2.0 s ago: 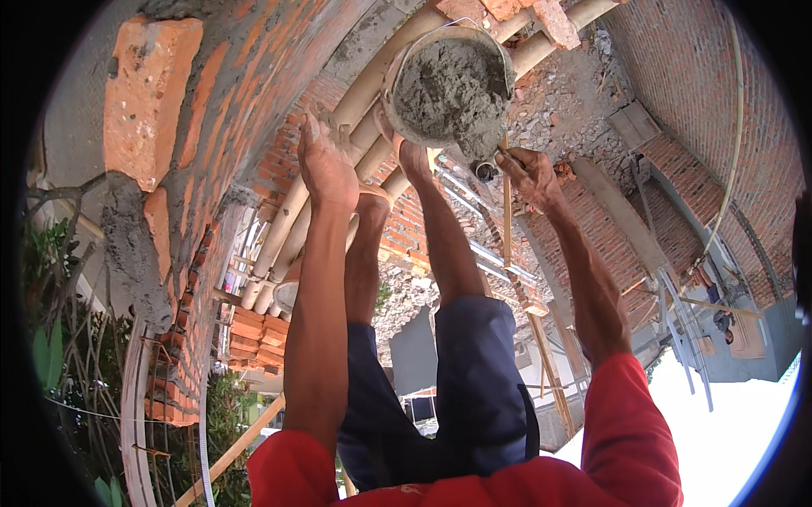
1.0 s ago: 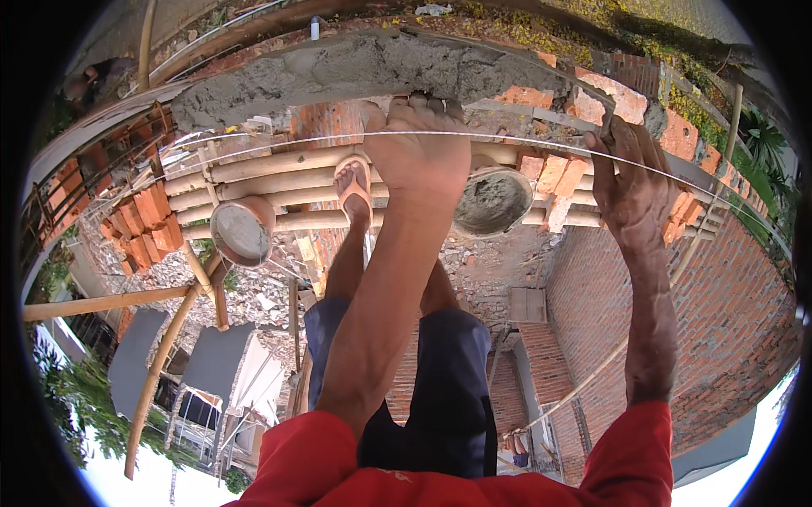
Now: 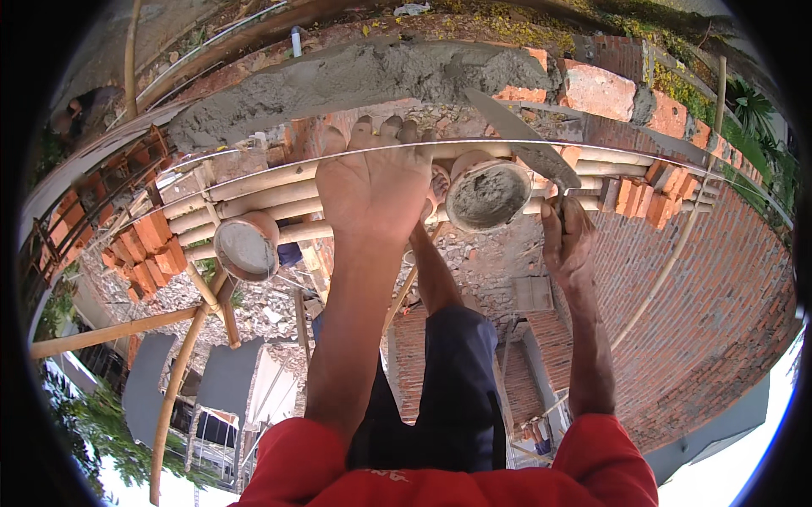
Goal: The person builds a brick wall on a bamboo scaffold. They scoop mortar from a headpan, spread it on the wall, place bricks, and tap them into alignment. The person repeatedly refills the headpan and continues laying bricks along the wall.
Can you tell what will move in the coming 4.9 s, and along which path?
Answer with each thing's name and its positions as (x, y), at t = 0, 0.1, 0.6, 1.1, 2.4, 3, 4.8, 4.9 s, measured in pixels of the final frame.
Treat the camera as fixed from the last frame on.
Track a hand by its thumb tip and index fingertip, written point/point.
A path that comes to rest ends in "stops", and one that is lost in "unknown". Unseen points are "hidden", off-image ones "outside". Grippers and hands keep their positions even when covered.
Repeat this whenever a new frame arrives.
steel trowel with wooden handle: (533, 150) (483, 133) (553, 117) (462, 37) (574, 148) (621, 129) (458, 222) (457, 222)
left hand: (331, 127)/(378, 101) (310, 161)/(352, 133) (313, 295)/(348, 280) (321, 280)/(357, 264) (317, 257)/(352, 250) (320, 259)/(354, 250) (490, 180)/(487, 169) (491, 181)/(487, 170)
right hand: (545, 206)/(554, 205) (502, 184)/(514, 177) (542, 169)/(534, 170) (531, 105)/(532, 68) (567, 219)/(574, 214) (611, 169)/(617, 162) (458, 226)/(456, 229) (456, 224)/(453, 227)

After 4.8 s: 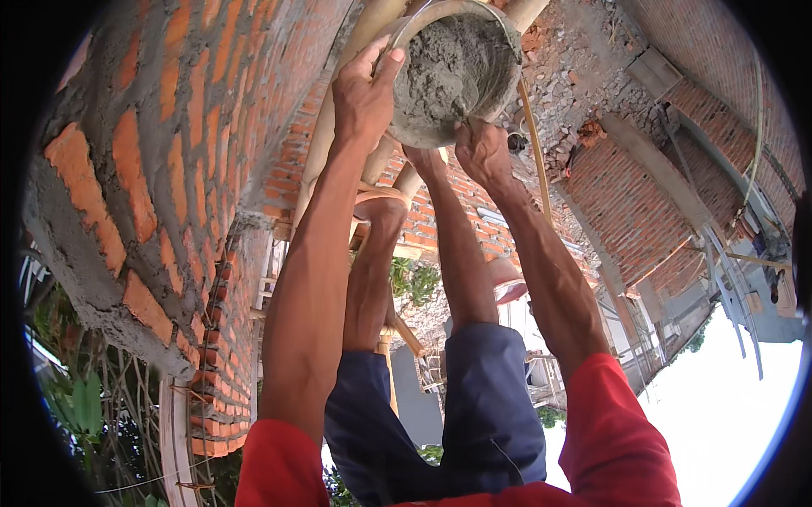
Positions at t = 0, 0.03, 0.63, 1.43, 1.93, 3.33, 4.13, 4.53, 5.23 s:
steel trowel with wooden handle: (462, 117) (459, 118) (479, 106) hidden hidden (506, 57) hidden hidden (483, 39)
bucket of thick mortar: (450, 71) (451, 74) (437, 57) stops
left hand: (404, 49)/(395, 39) (404, 51)/(396, 40) (316, 40)/(317, 38) (111, 151)/(121, 65) unknown
right hand: (465, 122)/(471, 124) (458, 124)/(463, 128) (517, 135)/(523, 143) unknown

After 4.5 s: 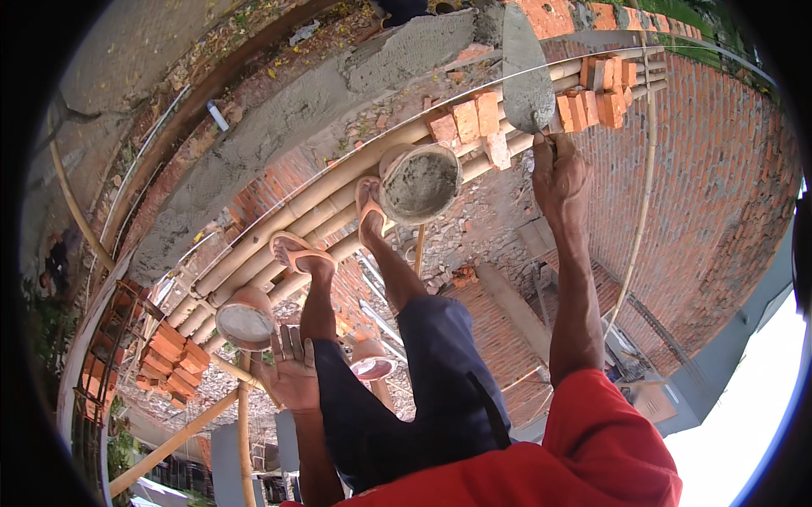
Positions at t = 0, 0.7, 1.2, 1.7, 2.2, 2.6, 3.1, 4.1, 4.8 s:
steel trowel with wooden handle: (528, 84) (446, 181) (379, 172) (306, 178) (312, 181) (310, 200) (279, 268) (261, 296) (96, 239)
broken orange half brick: hidden hidden (193, 363) (193, 363) (190, 362) (189, 355) (220, 367) (284, 368) (166, 296)
left hand: (261, 362)/(274, 334) (257, 347)/(272, 312) (239, 381)/(236, 353) (217, 357)/(225, 365) (194, 349)/(196, 366) (191, 344)/(195, 363) (231, 385)/(218, 368) (283, 384)/(277, 328) (172, 292)/(183, 270)
right hand: (541, 133)/(545, 144) (448, 226)/(461, 223) (417, 204)/(424, 187) (342, 192)/(344, 171) (346, 210)/(352, 187) (338, 240)/(351, 218) (306, 307)/(321, 303) (301, 347)/(318, 335) (183, 296)/(166, 261)

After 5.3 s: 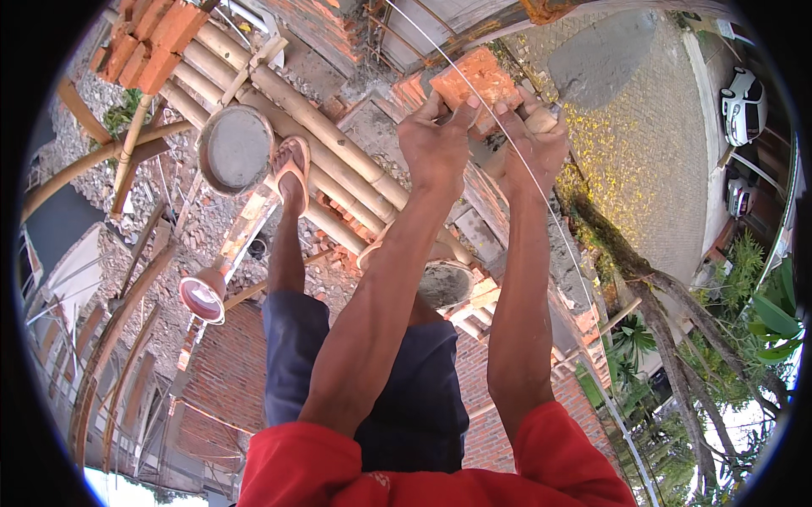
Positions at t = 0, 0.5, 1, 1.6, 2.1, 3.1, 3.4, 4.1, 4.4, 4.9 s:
steel trowel with wooden handle: (596, 66) (574, 54) (565, 159) (487, 145) (490, 133) (398, 142) (406, 147) (420, 310) (426, 306) (421, 135)
broken orange half brick: (476, 86) (469, 83) (493, 102) (471, 102) (470, 101) (467, 104) (470, 101) (469, 95) (465, 94) (453, 86)
left hand: (477, 100)/(463, 93) (462, 94)/(450, 100) (462, 75)/(490, 64) (451, 85)/(471, 65) (457, 85)/(472, 68) (470, 90)/(477, 78) (473, 93)/(489, 71) (445, 124)/(457, 95) (443, 128)/(449, 94) (413, 118)/(447, 87)
right hand: (499, 102)/(521, 92) (489, 100)/(512, 89) (517, 210)/(532, 212) (448, 230)/(480, 211) (452, 219)/(495, 201) (427, 190)/(437, 179) (439, 198)/(452, 188) (411, 341)/(415, 342) (416, 347)/(420, 341) (438, 204)/(435, 193)

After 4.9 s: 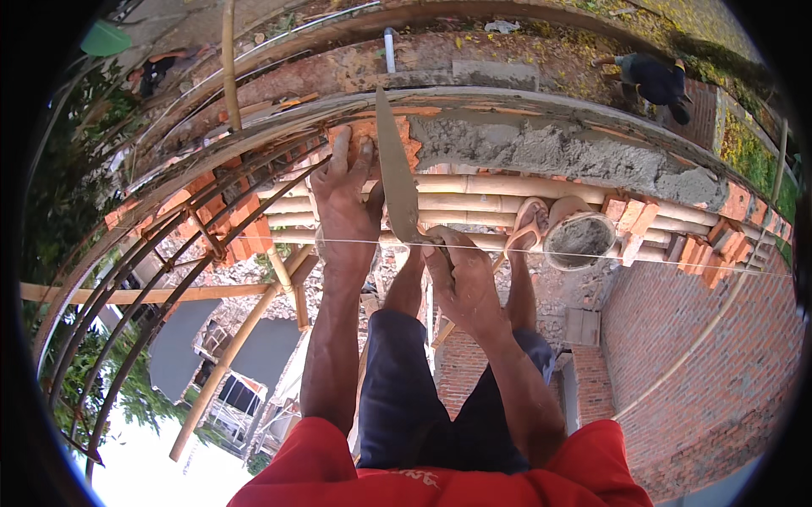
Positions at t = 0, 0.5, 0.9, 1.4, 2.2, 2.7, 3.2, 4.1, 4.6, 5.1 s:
steel trowel with wooden handle: (400, 186) (565, 268) (577, 244) stops
pale pinkish brick: (631, 250) (631, 250) (631, 250) (629, 245) (639, 313) (644, 290) (553, 299) (474, 140) (472, 146) (484, 138)
reddish-orange brick: (614, 210) (614, 210) (614, 210) (610, 216) (567, 196) (438, 303) (421, 317) (420, 319) (420, 317) (487, 321)
left hand: (382, 184)/(370, 146) (389, 209)/(366, 176) (514, 262)/(517, 235) (596, 205)/(622, 194) (557, 206)/(536, 173) (419, 331)/(414, 307) (406, 350)/(414, 321) (406, 355)/(422, 327) (408, 352)/(421, 326) (489, 339)/(476, 292)
right hand: (430, 244)/(431, 230) (560, 302)/(562, 310) (608, 234)/(610, 240) (622, 248)/(638, 254) (637, 334)/(629, 298) (647, 307)/(642, 268) (605, 321)/(517, 263) (506, 173)/(483, 99) (498, 164)/(473, 87) (506, 345)/(496, 290)

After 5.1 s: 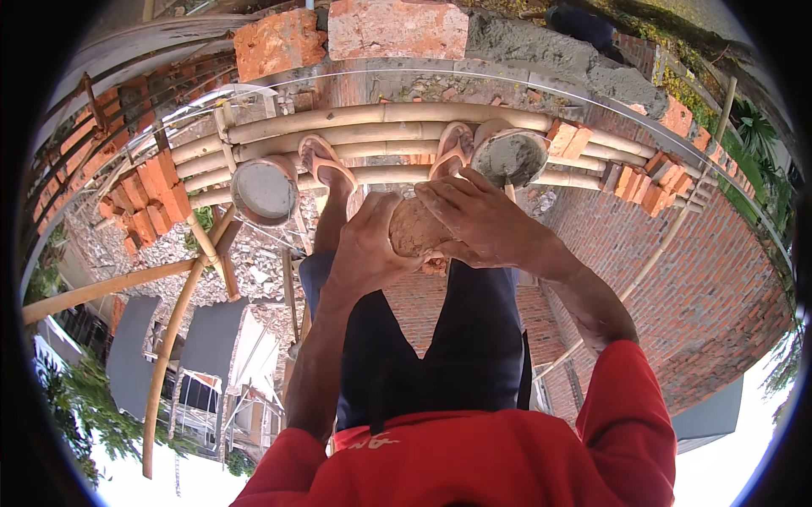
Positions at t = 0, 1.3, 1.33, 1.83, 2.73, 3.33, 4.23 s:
reddish-orange brick: (416, 226) (519, 43) (519, 43) (547, 52) stops
bright orange brick: (561, 139) (561, 139) (561, 139) (561, 139) (561, 139) (557, 133) (627, 83)
left hand: (421, 251)/(399, 196) (419, 60)/(440, 32) (418, 61)/(437, 31) (503, 68)/(538, 60) (491, 59)/(528, 10) (512, 61)/outside (487, 185)/(483, 130)
right hand: (442, 255)/(421, 188) (518, 72)/(522, 21) (518, 71)/(522, 19) (569, 138)/(613, 117) (549, 169)/(558, 172) (541, 132)/(560, 141) (619, 98)/(631, 58)

